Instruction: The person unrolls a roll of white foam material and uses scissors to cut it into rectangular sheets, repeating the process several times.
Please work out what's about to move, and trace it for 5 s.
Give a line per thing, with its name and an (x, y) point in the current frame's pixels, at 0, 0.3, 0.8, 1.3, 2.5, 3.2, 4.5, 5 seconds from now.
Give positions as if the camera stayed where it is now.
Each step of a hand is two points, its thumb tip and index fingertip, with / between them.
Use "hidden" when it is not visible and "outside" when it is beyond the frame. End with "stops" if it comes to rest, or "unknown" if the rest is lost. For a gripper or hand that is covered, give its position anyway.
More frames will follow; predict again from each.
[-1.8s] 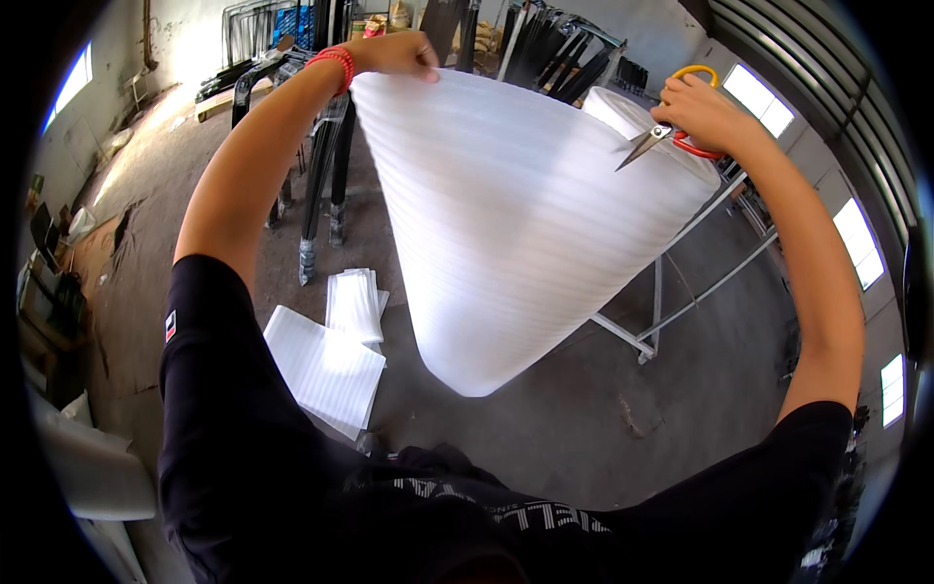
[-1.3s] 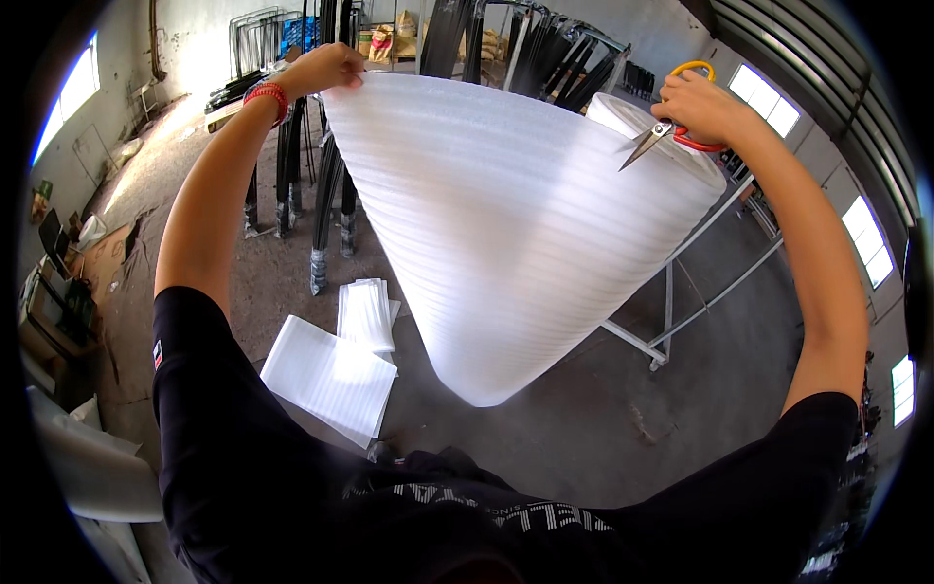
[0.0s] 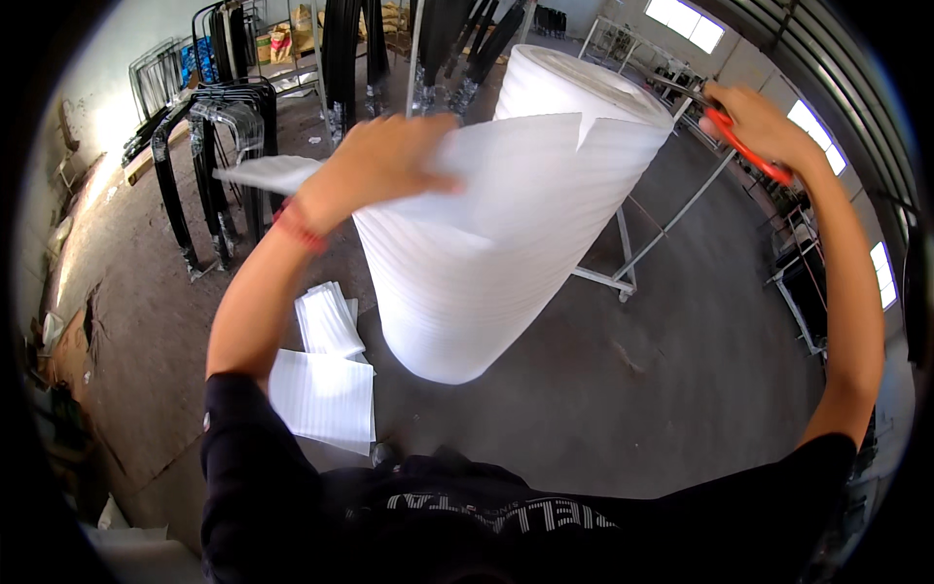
scissors with red and yellow handles: (712, 114) (735, 270) (762, 239) (738, 236) (732, 222) (728, 223) (715, 212) (645, 260)
white foam sheet: (452, 248) (487, 331) (593, 384) (589, 384) (583, 408) (573, 401) (563, 393) (549, 393)
left hand: (454, 189)/(438, 144) (502, 418)/(496, 394) (691, 513)/(725, 471) (730, 514)/(758, 450) (719, 511)/(748, 460) (710, 495)/(742, 452) (693, 494)/(721, 453) (669, 480)/(704, 426)
right hand: (704, 120)/(717, 112) (740, 244)/(740, 302) (741, 239)/(792, 272) (708, 249)/(769, 264) (742, 238)/(743, 233) (728, 242)/(733, 238) (708, 234)/(726, 229) (660, 250)/(676, 248)

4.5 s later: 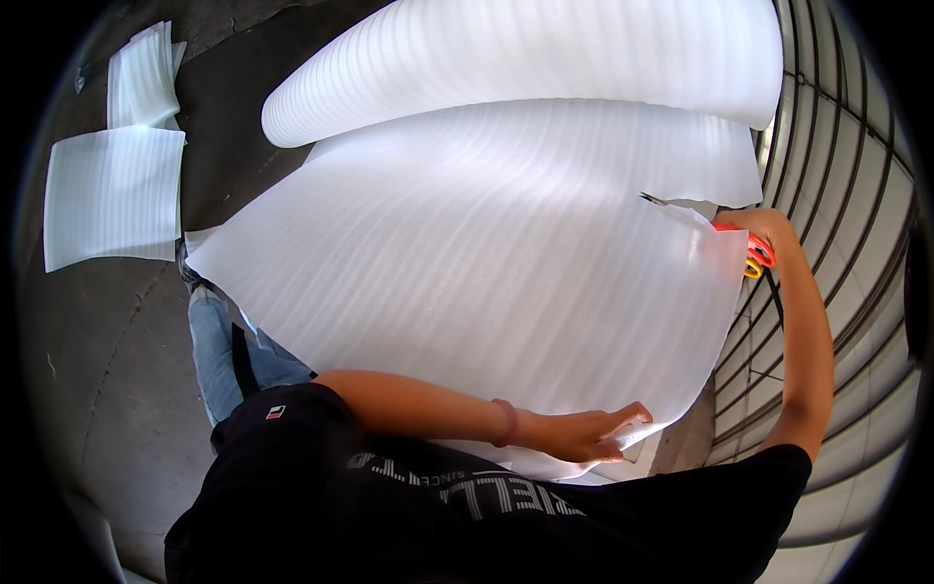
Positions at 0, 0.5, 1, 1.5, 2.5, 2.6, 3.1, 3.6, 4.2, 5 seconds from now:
scissors with red and yellow handles: (730, 234) (634, 188) (580, 152) (521, 135) (532, 147) (519, 143) (435, 142) (360, 145) (306, 157) (287, 171)
white foam sheet: (489, 277) (475, 274) (455, 259) (417, 196) (422, 260) (418, 259) (362, 263) (325, 264) (302, 263) (270, 245)
left hand: (625, 454)/(646, 427) (626, 451)/(657, 417) (631, 429)/(665, 403) (529, 211)/(521, 180) (369, 353)/(369, 363) (376, 355)/(374, 366) (376, 370)/(377, 375) (383, 392)/(387, 394) (359, 376)/(367, 384) (256, 198)/(257, 187)
right hand: (712, 239)/(725, 251) (661, 199)/(673, 210) (602, 194)/(612, 202) (572, 193)/(581, 201) (540, 164)/(547, 172) (530, 157)/(536, 167) (447, 155)/(453, 159) (371, 153)/(372, 156) (309, 165)/(312, 165) (291, 177)/(291, 183)

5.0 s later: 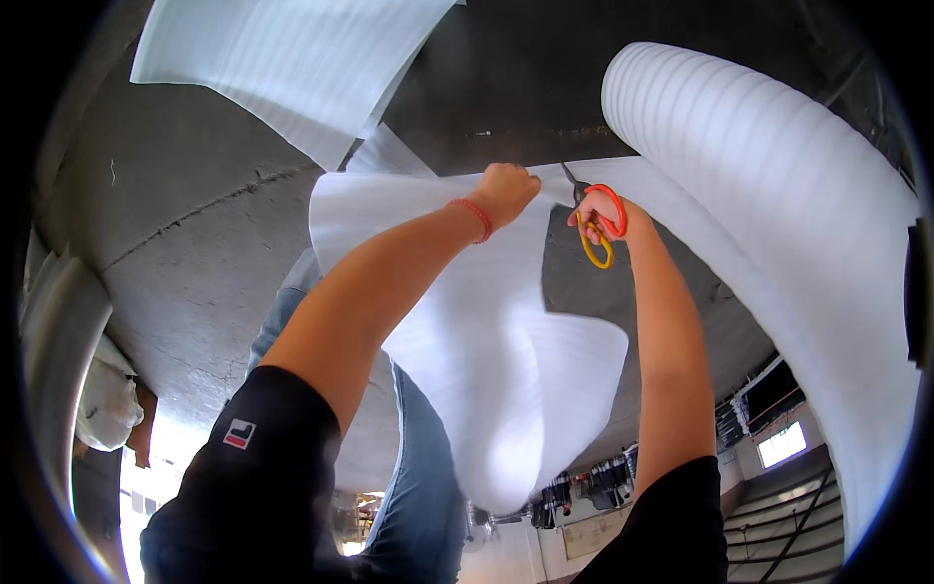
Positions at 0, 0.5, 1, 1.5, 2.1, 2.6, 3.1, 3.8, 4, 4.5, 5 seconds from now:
scissors with red and yellow handles: (587, 201) (591, 247) (578, 233) (574, 217) (532, 340) (539, 495) hidden hidden hidden hidden hidden
white foam sheet: (482, 314) (441, 253) (433, 263) (253, 222) hidden hidden hidden hidden hidden hidden hidden
left hand: (514, 201)/(525, 182) (519, 278)/(538, 258) (495, 353)/(517, 333) (81, 229)/(87, 224) unknown
right hand: (587, 220)/(579, 224) (594, 267)/(585, 269) (565, 234)/(564, 237) (555, 210)/(552, 198) (517, 342)/(516, 321) (522, 500)/(526, 485) unknown

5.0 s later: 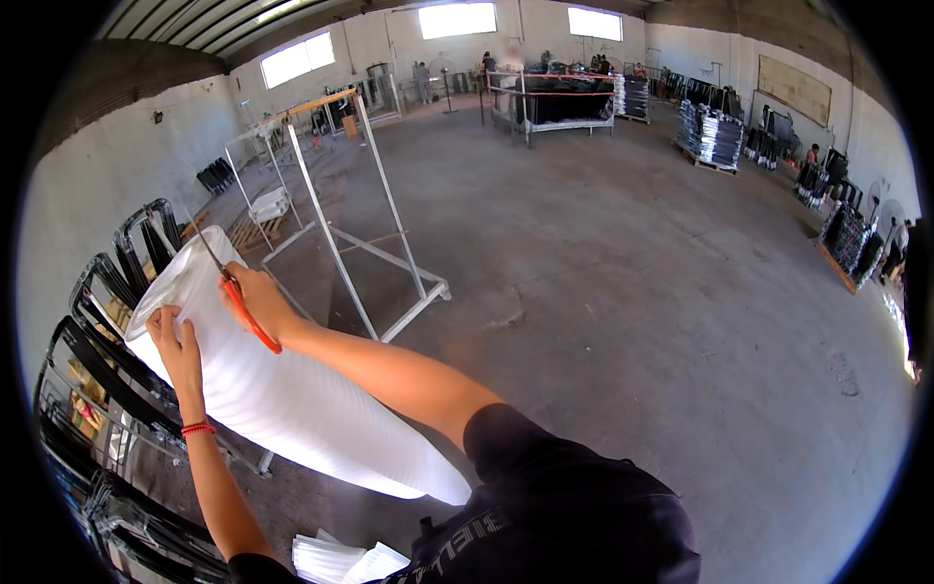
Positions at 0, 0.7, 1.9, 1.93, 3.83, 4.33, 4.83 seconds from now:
scissors with red and yellow handles: (233, 289) (230, 252) (251, 290) (251, 287) hidden hidden hidden
large white foam roll: (285, 387) (275, 375) (266, 381) (264, 376) (236, 437) (228, 421) (284, 392)
left hand: (184, 322)/(176, 310) (165, 309)/(160, 298) (186, 259)/(199, 272) (188, 258)/(200, 266) (164, 379)/(136, 371) (156, 370)/(132, 364) (212, 305)/(192, 277)
right hand: (226, 289)/(225, 287) (219, 272)/(216, 255) (230, 303)/(236, 276) (229, 301)/(235, 275) unknown

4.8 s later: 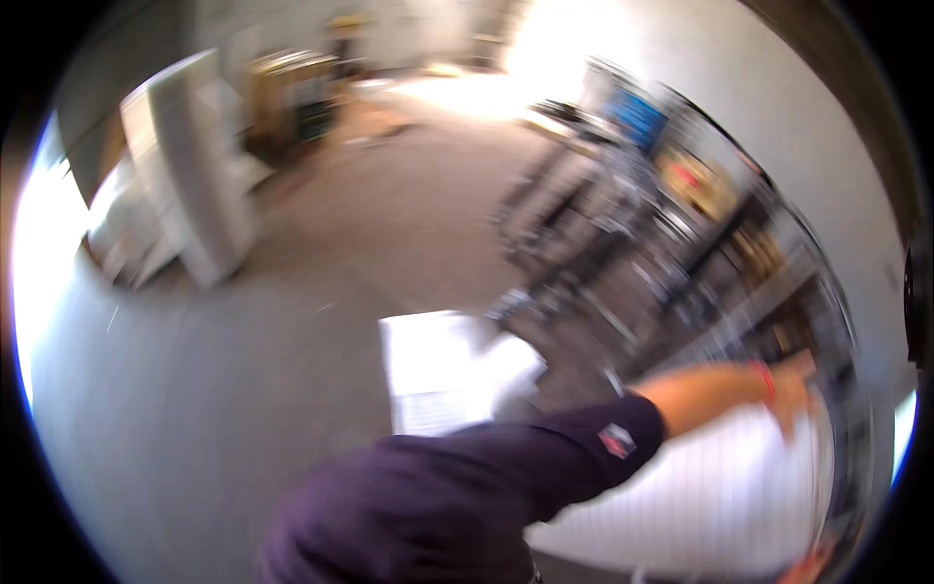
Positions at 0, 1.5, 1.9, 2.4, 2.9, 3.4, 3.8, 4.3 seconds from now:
scissors with red and yellow handles: hidden (820, 482) (815, 460) (808, 488) (815, 524) hidden hidden (832, 516)
large white foam roll: (686, 496) (729, 504) (712, 493) (709, 517) (715, 535) (690, 524) (722, 551) (723, 542)
left hand: (786, 457)/(811, 431) (776, 338)/(777, 326) (753, 314)/(752, 298) (720, 346)/(728, 338) (661, 429)/(669, 430) (739, 368)/(741, 351) (741, 418)/(742, 387) (711, 407)/(722, 359)

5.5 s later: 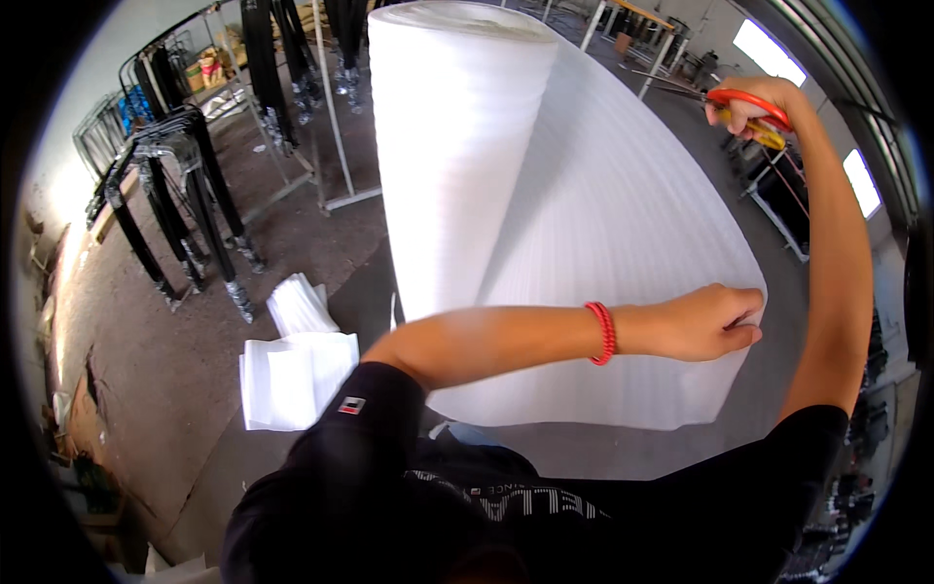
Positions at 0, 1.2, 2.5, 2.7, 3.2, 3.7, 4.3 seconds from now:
scissors with red and yellow handles: (715, 99) (726, 100) (692, 112) (649, 108) (597, 114) (670, 109) (669, 104)
large white foam roll: (450, 168) (450, 176) (460, 189) (450, 187) (441, 183) (438, 194) (438, 184)
left hand: (749, 334)/(729, 322) (794, 348)/(789, 325) (716, 385)/(716, 366) (592, 356)/(592, 342) (546, 208)/(531, 193) (678, 203)/(661, 192) (720, 202)/(702, 191)
right hand: (737, 128)/(716, 117) (754, 125)/(754, 130) (716, 135)/(711, 122) (685, 137)/(682, 125) (629, 131)/(631, 123) (711, 121)/(702, 123) (708, 104)/(702, 111)

